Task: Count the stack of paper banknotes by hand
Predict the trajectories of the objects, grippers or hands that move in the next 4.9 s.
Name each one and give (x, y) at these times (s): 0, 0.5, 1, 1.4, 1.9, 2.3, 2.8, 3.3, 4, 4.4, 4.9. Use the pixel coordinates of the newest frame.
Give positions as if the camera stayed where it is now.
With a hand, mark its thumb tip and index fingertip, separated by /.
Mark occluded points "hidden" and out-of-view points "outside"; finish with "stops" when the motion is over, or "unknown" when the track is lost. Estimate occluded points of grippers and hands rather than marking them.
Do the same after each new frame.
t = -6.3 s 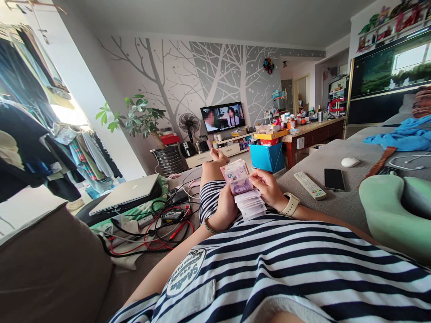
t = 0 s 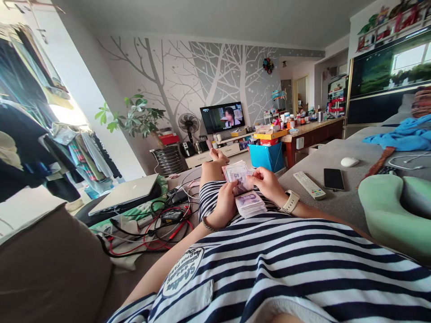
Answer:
right hand: (246, 176)/(254, 179) (248, 173)/(255, 180) (247, 174)/(254, 180) (247, 175)/(251, 178) (248, 175)/(250, 179) (249, 174)/(250, 178) (250, 174)/(251, 180) (253, 171)/(251, 183) (246, 177)/(254, 184) stops

